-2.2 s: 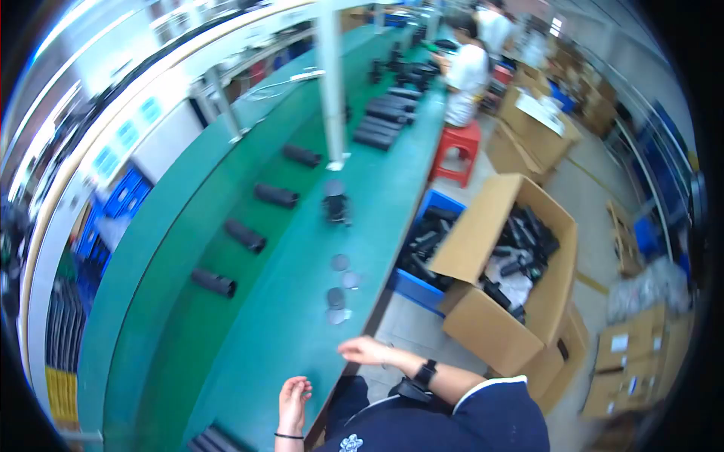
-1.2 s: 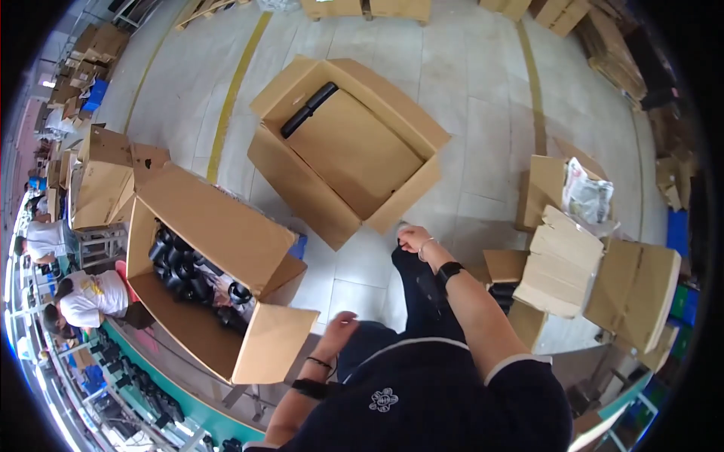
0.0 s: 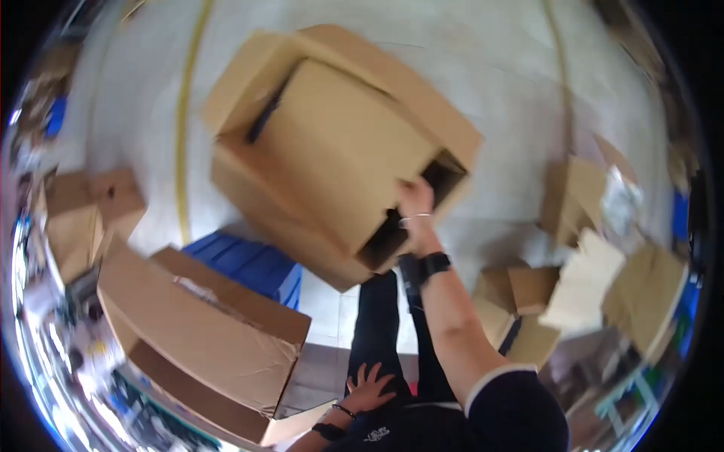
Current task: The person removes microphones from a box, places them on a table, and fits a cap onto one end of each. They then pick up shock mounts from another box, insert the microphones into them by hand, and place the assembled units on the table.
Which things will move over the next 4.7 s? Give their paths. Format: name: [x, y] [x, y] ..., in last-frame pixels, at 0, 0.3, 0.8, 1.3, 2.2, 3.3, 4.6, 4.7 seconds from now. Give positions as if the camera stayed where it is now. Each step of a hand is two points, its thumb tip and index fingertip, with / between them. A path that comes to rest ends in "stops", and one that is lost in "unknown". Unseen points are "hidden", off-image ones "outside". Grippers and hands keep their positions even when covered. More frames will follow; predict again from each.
cardboard divider sheet: [345, 153] [612, 215] [607, 292] outside stops
bunch of black cylindrical microphones: hidden hidden [374, 173] [374, 173] [374, 173] [374, 163] [407, 201] [408, 213]
left hand: [394, 396]/[393, 377] [371, 391]/[370, 373] [360, 367]/[355, 353] [385, 304]/[380, 301] [390, 190]/[402, 189] [383, 176]/[392, 186] [398, 243]/[380, 213] [400, 257]/[381, 222]
right hand: [398, 177]/[398, 173] [531, 244]/[540, 237] [545, 314]/[545, 310] [525, 272]/[522, 272] [363, 136]/[355, 132] [372, 150]/[345, 143] [431, 154]/[410, 154] [435, 164]/[410, 166]

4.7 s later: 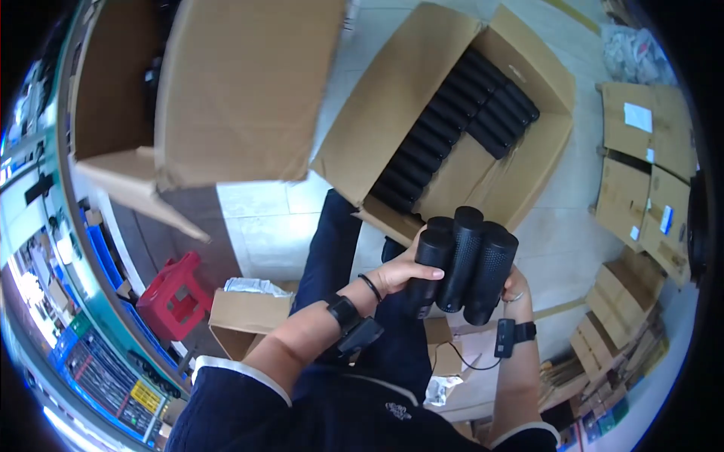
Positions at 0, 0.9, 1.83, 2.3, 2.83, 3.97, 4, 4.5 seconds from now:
bunch of black cylindrical microphones: [463, 264] [89, 333] [78, 276] [82, 264] hidden hidden hidden hidden
black cylindrical microphone: hidden hidden hidden [84, 303] [70, 315] [54, 229] [56, 226] [41, 289]
black cylindrical microphone: hidden hidden hidden [78, 275] [78, 275] [78, 275] [77, 274] [72, 307]
left hand: [440, 275]/[441, 233] [82, 346]/[86, 320] [77, 288]/[83, 278] [82, 288]/[94, 286] [80, 302]/[77, 302] [71, 274]/[79, 285] [70, 273]/[78, 284] [72, 312]/[67, 310]
right hand: [501, 281]/[485, 251] [68, 300]/[91, 287] [63, 254]/[76, 255] [72, 236]/[71, 218] [72, 300]/[77, 303] [62, 228]/[55, 219] [63, 223]/[57, 215] [62, 306]/[68, 306]

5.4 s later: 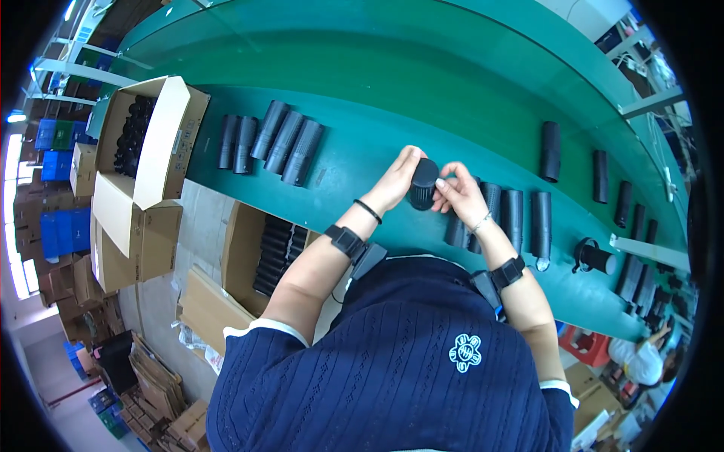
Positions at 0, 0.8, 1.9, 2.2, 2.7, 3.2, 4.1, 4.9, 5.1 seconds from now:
black cylindrical microphone: [423, 184] [437, 177] [429, 191] [427, 190] [435, 201] [433, 200] [412, 197] [407, 194] [407, 193]
left hand: [415, 150]/[426, 160] [445, 195]/[437, 156] [444, 184]/[445, 166] [432, 174]/[438, 164] [444, 205]/[436, 168] [444, 206]/[438, 180] [435, 214]/[437, 185] [424, 210]/[436, 187] [427, 210]/[437, 185]
right hand: [437, 183]/[438, 180] [446, 188]/[446, 159] [454, 179]/[450, 162] [441, 178]/[438, 158] [438, 199]/[443, 170] [437, 198]/[443, 174] [449, 209]/[448, 184] [447, 211]/[444, 191] [454, 205]/[448, 185]

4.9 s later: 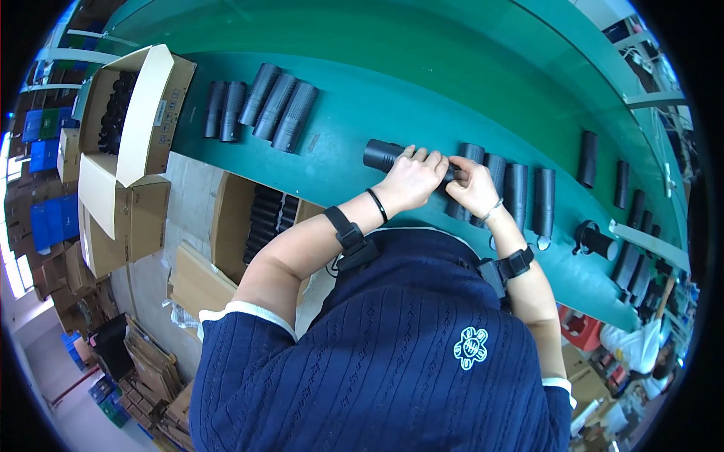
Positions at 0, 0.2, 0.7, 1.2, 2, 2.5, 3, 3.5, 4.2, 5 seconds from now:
black cylindrical microphone: [409, 164] [410, 164] [413, 166] [427, 176] [423, 181] [420, 183] [417, 183] [406, 170] [402, 165] [427, 154]
left hand: [427, 182]/[441, 159] [431, 182]/[443, 157] [435, 185]/[440, 155] [447, 181]/[436, 155] [440, 175]/[439, 156] [431, 176]/[437, 155] [439, 183]/[432, 164] [434, 189]/[430, 156] [425, 183]/[432, 160] [439, 170]/[425, 136]
right hand: [453, 184]/[449, 163] [459, 178]/[453, 157] [452, 189]/[449, 154] [429, 188]/[437, 143] [427, 186]/[431, 151] [429, 184]/[431, 145] [425, 192]/[430, 156] [443, 181]/[440, 157] [435, 182]/[440, 161] [442, 164]/[438, 141]

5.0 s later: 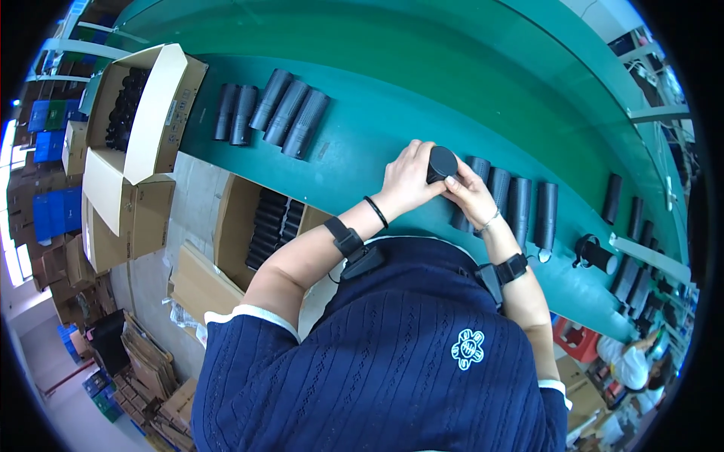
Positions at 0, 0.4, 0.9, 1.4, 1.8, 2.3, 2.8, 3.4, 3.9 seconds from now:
black cylindrical microphone: [436, 168] [428, 171] [436, 161] [435, 174] [436, 186] [458, 184] [538, 178] [609, 178] [619, 188]
black cylindrical microphone: [471, 193] [471, 193] [471, 193] [471, 193] [471, 193] [471, 193] [471, 193] [468, 193] [487, 185]
left hand: [445, 182]/[433, 149] [429, 160]/[436, 148] [441, 178]/[437, 153] [441, 195]/[437, 161] [440, 204]/[435, 162] [452, 220]/[462, 182] [481, 183]/[489, 152] [469, 185]/[456, 157] [479, 205]/[479, 166]
right hand: [448, 177]/[444, 153] [445, 164]/[438, 145] [445, 170]/[439, 145] [431, 200]/[439, 158] [441, 192]/[436, 164] [441, 206]/[447, 154] [527, 189]/[538, 158] [575, 167]/[583, 160] [492, 184]/[482, 166]

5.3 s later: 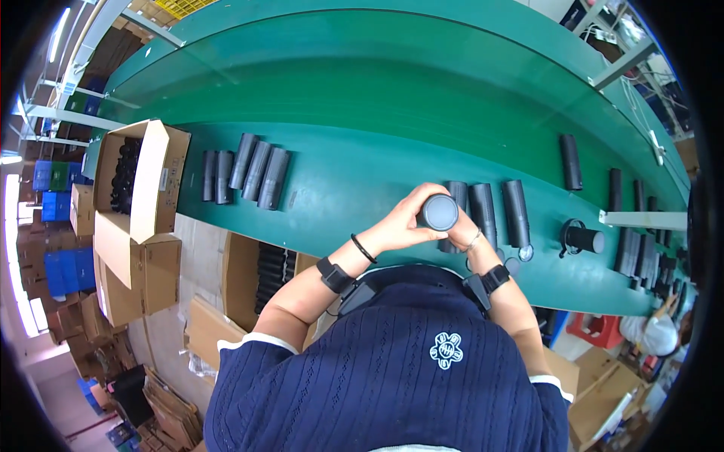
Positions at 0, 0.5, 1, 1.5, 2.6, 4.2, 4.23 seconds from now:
black cylindrical microphone: [438, 212] [434, 182] [542, 133] stops
black cylindrical microphone: [455, 215] [455, 215] [452, 218] [432, 212] [439, 160] [544, 137] [544, 137]
black cylindrical microphone: [483, 215] [483, 215] [483, 215] [483, 215] [483, 215] [439, 190] [439, 187]
left hand: [444, 236]/[446, 192] [409, 192]/[411, 158] [463, 207]/[446, 185] [435, 233]/[439, 197] [384, 170]/[397, 160] [447, 208]/[437, 173] [447, 207]/[437, 171]
right hand: [428, 229]/[426, 193] [443, 214]/[454, 177] [538, 151]/[546, 141] [445, 212]/[438, 192] [445, 188]/[464, 160] [452, 185]/[442, 173] [452, 184]/[441, 173]

